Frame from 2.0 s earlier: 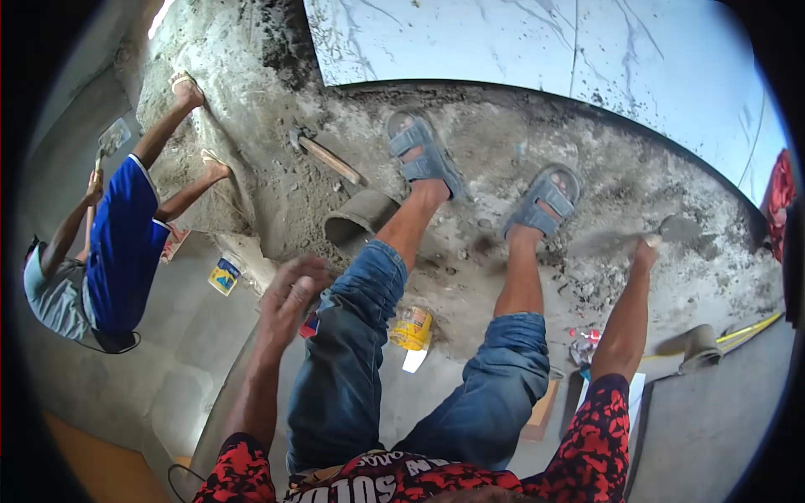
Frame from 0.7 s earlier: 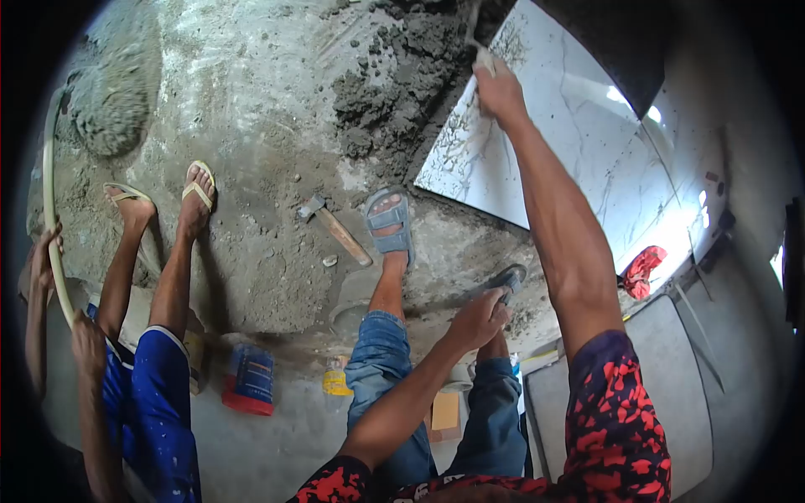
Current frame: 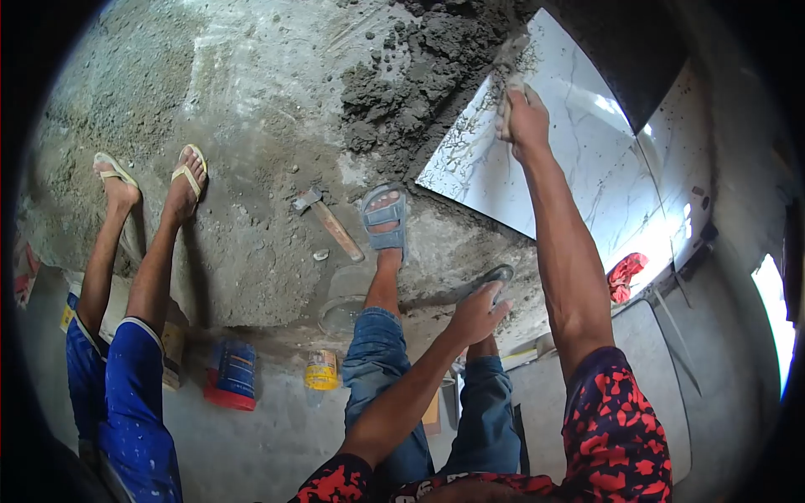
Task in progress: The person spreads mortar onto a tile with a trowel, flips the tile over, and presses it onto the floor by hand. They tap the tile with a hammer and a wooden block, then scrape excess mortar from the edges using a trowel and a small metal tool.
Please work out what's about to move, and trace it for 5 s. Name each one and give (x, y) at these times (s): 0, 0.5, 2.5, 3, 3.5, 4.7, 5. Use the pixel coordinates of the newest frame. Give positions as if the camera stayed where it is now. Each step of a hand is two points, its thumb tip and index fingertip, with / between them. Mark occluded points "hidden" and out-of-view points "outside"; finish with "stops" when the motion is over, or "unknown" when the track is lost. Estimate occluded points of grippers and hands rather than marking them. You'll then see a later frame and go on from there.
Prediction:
metal mason's trowel: (509, 63) (506, 59) hidden (661, 156) hidden (440, 211) (504, 236)
left hand: (509, 300)/(499, 280) (508, 295)/(496, 276) (526, 311)/(513, 296) (529, 313)/(519, 298) unknown
right hand: (510, 84)/(507, 80) (513, 84)/(508, 85) (648, 130)/(645, 125) (670, 167)/(670, 158) unknown

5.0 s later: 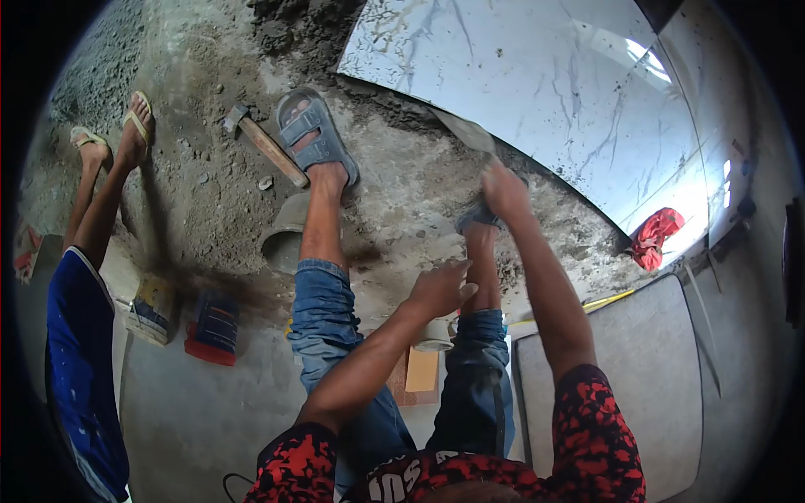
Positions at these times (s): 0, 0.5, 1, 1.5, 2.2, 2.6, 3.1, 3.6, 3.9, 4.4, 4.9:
metal mason's trowel: (469, 133) (569, 230) (542, 251) (555, 251) hidden hidden hidden hidden hidden hidden hidden
wooden-handled hammer: (264, 143) (264, 143) (264, 143) (260, 145) (497, 71) (679, 98) hidden hidden hidden hidden outside
left hand: (473, 286)/(464, 260) (462, 276)/(446, 246) (341, 169)/(320, 152) (276, 138)/(253, 142) (461, 102)/(455, 72) (554, 22)/outside outside (480, 2)/outside outside (479, 0)/outside outside
right hand: (482, 173)/(490, 158) (561, 245)/(567, 240) (529, 269)/(526, 271) (576, 195)/(576, 185) (529, 147)/(550, 24) unknown

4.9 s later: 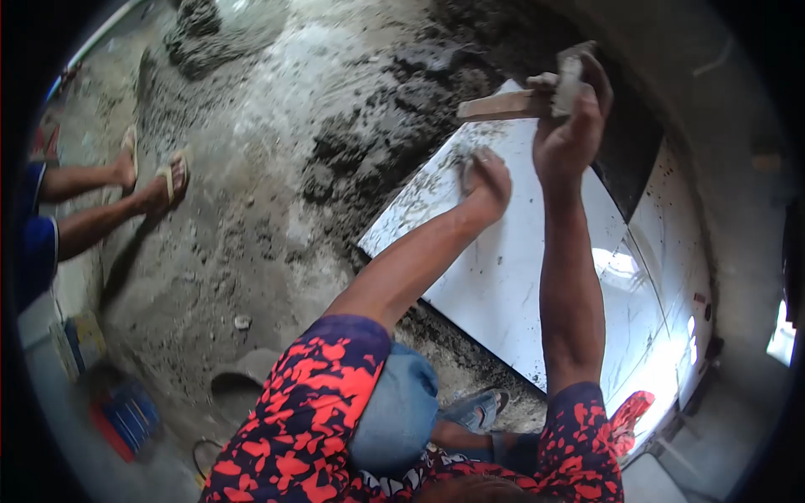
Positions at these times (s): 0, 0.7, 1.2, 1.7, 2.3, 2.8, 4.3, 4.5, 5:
wooden-handled hammer: (522, 102) (430, 214) (410, 254) (426, 267) (437, 292) (432, 258) (565, 326) (550, 319) (538, 330)
left hand: (494, 174)/(491, 157) (479, 332)/(494, 310) (452, 357)/(459, 339) (442, 356)/(448, 338) (429, 347)/(432, 332) (380, 291)/(389, 283) (452, 208)/(468, 178) (451, 213)/(471, 183) (436, 235)/(462, 202)
right hand: (568, 83)/(564, 55) (468, 175)/(467, 129) (440, 241)/(441, 179) (436, 275)/(446, 183) (434, 290)/(471, 210) (431, 265)/(424, 200) (558, 325)/(569, 280) (543, 327)/(546, 280) (536, 335)/(537, 294)

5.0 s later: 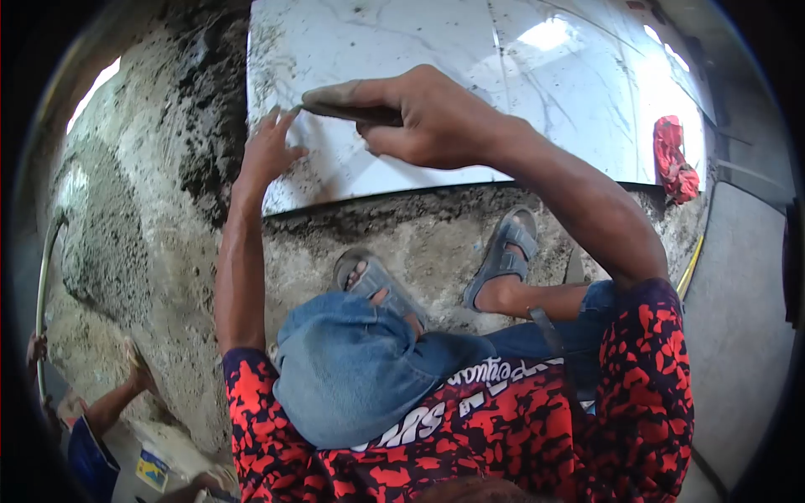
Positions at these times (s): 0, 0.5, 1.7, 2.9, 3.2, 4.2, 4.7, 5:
wooden-handled hammer: (362, 119) (455, 123) (561, 113) (572, 136) (567, 140) (572, 135) (573, 148) (572, 150)
left hand: (301, 147)/(293, 106) (329, 145)/(329, 98) (359, 146)/(368, 84) unknown
right hand: (380, 125)/(318, 97) (465, 128)/(413, 93) (572, 122)/(548, 76) (588, 164)/(558, 118) (577, 159)/(545, 115) (597, 167)/(556, 120) (586, 169)/(553, 127) (583, 165)/(549, 128)

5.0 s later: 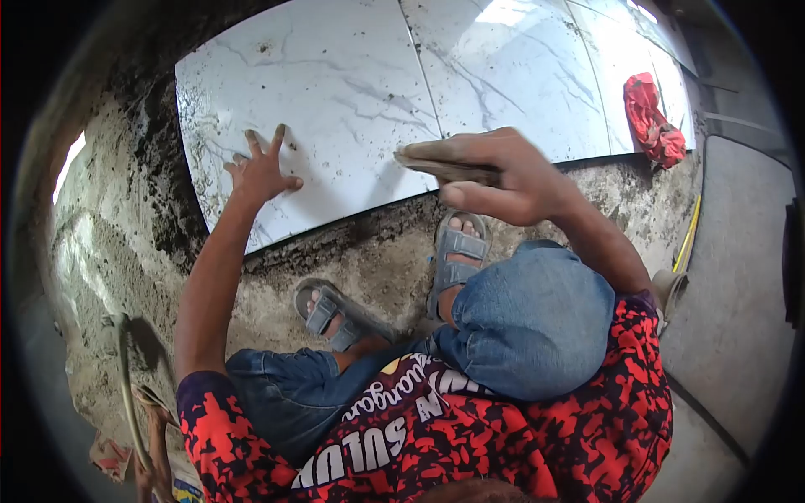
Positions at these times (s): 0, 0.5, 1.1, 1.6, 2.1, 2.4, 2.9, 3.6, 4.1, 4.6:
wooden-handled hammer: (440, 169) (408, 161) (429, 146) (445, 127) (444, 144) (450, 156) (461, 154) (435, 13) outside outside
left hand: (296, 181)/(282, 123) (293, 183)/(281, 121) (294, 180)/(282, 120) (294, 181)/(281, 121) (294, 181)/(281, 119) (294, 180)/(280, 120) (295, 182)/(281, 122) (321, 145)/(301, 84) (319, 146)/(303, 83) (300, 98)/(271, 54)
right hand: (450, 188)/(413, 147) (423, 186)/(390, 147) (442, 176)/(414, 134) (464, 130)/(442, 91) (469, 145)/(446, 111) (474, 172)/(445, 129) (490, 158)/(467, 115) outside outside outside

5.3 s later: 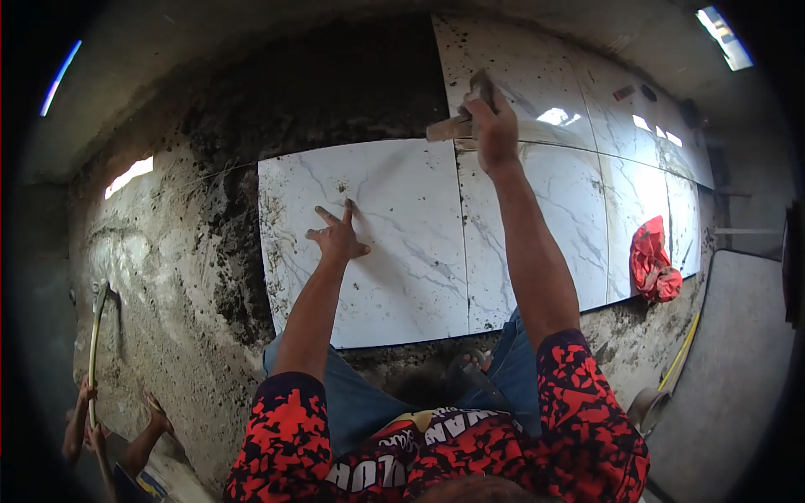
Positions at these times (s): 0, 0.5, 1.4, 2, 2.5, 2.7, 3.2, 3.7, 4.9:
wooden-handled hammer: (462, 121) (405, 121) (274, 139) (247, 166) (270, 154) (302, 140) (389, 125) (415, 123) (317, 145)
right hand: (465, 96)/(466, 84) (404, 94)/(404, 86) (260, 123)/(271, 105) (228, 143)/(238, 121) (251, 143)/(263, 121) (284, 122)/(296, 102) (389, 93)/(389, 94) (424, 85)/(421, 85) (307, 116)/(312, 109)

